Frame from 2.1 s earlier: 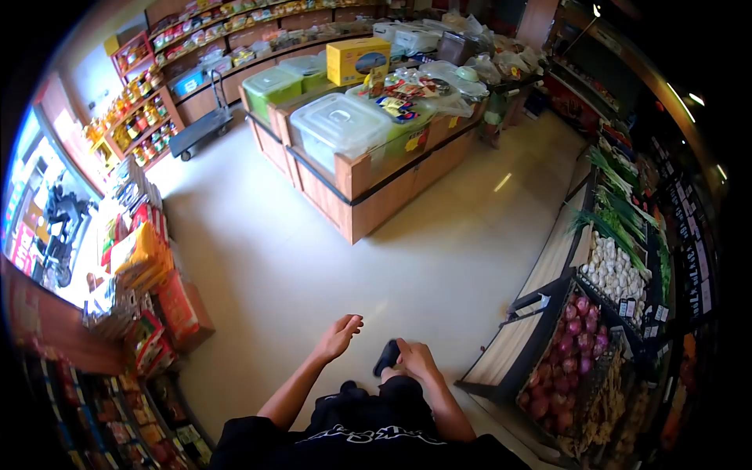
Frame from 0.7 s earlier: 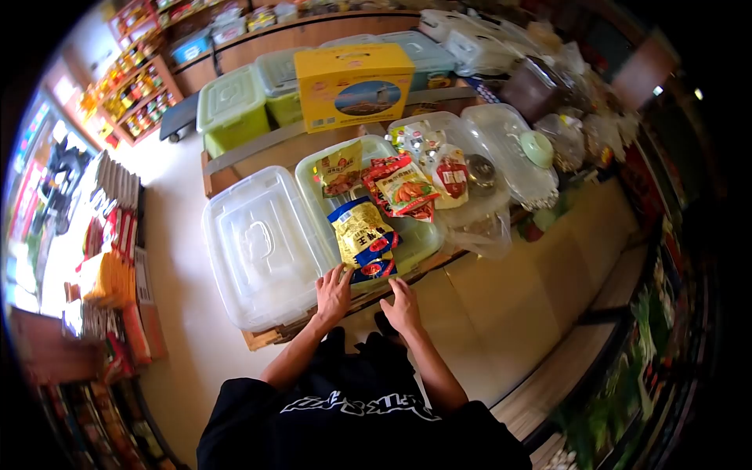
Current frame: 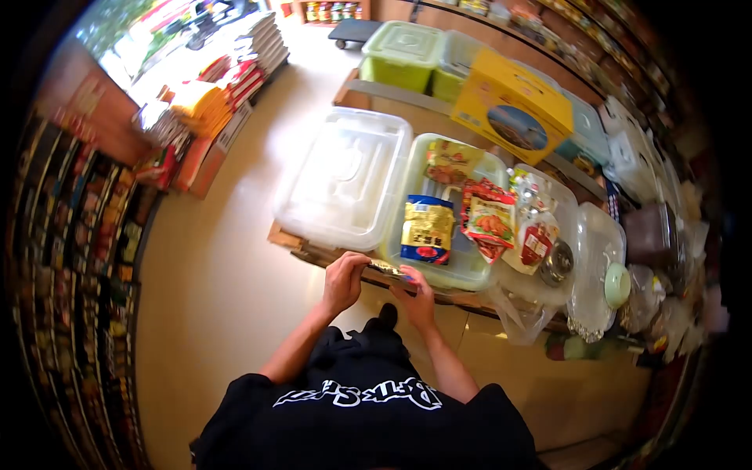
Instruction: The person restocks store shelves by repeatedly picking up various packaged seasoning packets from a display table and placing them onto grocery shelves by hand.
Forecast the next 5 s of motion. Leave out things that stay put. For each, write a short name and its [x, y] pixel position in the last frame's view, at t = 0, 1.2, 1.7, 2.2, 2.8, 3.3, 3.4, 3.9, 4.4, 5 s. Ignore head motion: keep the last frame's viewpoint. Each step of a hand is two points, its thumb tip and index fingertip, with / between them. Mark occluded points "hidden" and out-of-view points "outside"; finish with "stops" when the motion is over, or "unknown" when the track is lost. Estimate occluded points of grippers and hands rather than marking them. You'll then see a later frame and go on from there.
blue and yellow seasoning packet: [387, 271] [96, 331] [80, 352] [54, 339] [23, 303] hidden hidden hidden hidden hidden
left hand: [362, 262]/[366, 259] [92, 344]/[93, 341] [81, 358]/[81, 357] [55, 347]/[56, 346] [25, 309]/[25, 308] unknown
right hand: [393, 288]/[403, 271] [90, 330]/[91, 326] [75, 351]/[76, 350] [52, 339]/[52, 338] [26, 303]/[25, 298] unknown

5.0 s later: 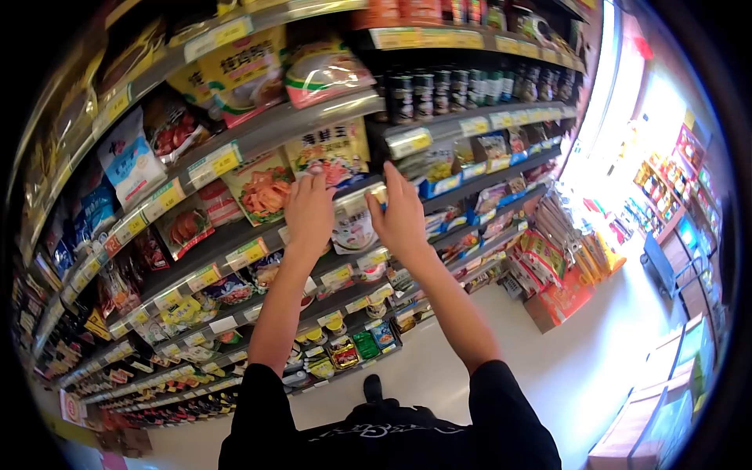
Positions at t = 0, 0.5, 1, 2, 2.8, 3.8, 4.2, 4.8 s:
left hand: [336, 192]/[328, 178] [499, 380]/[498, 373] [501, 416]/[495, 415] [614, 468]/[611, 464] unknown
right hand: [373, 199]/[390, 170] [537, 383]/[544, 374] unknown

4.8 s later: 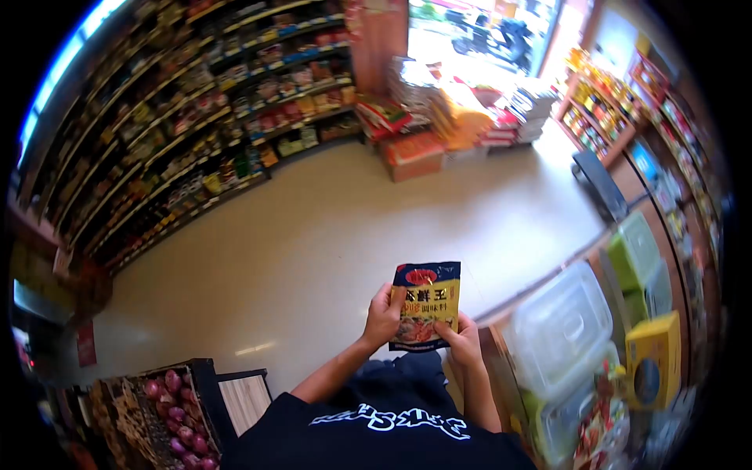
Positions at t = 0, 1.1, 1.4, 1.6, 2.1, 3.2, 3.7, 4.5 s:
blue and yellow seasoning packet: [424, 305] [177, 151] [169, 122] [173, 102] [168, 72] [157, 68] [167, 60] [168, 56]
left hand: [403, 287]/[407, 293] [177, 161]/[178, 161] [164, 134]/[165, 136] [164, 118]/[165, 118] [162, 80]/[161, 78] [154, 76]/[154, 76] [165, 68]/[164, 69] [167, 59]/[166, 58]
right hand: [437, 324]/[435, 314] [180, 154]/[183, 151] [170, 128]/[172, 125] [172, 109]/[175, 104] [170, 74]/[169, 70] [165, 67]/[165, 65] [174, 60]/[175, 58] [176, 52]/[178, 53]

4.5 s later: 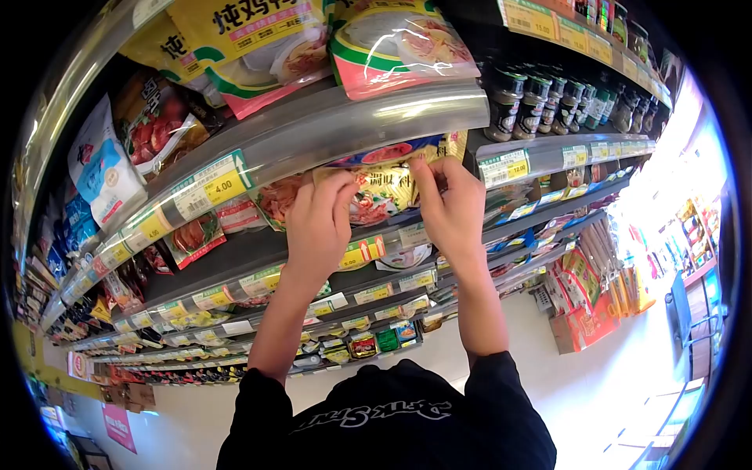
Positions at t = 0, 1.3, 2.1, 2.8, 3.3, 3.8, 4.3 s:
blue and yellow seasoning packet: [383, 182] [377, 174] [415, 188] hidden hidden hidden hidden
left hand: [354, 188]/[346, 177] [371, 206]/[352, 187] [473, 372]/[470, 351] outside unknown
right hand: [418, 165]/[428, 178] [426, 196]/[434, 191] [465, 355]/[482, 337] outside unknown

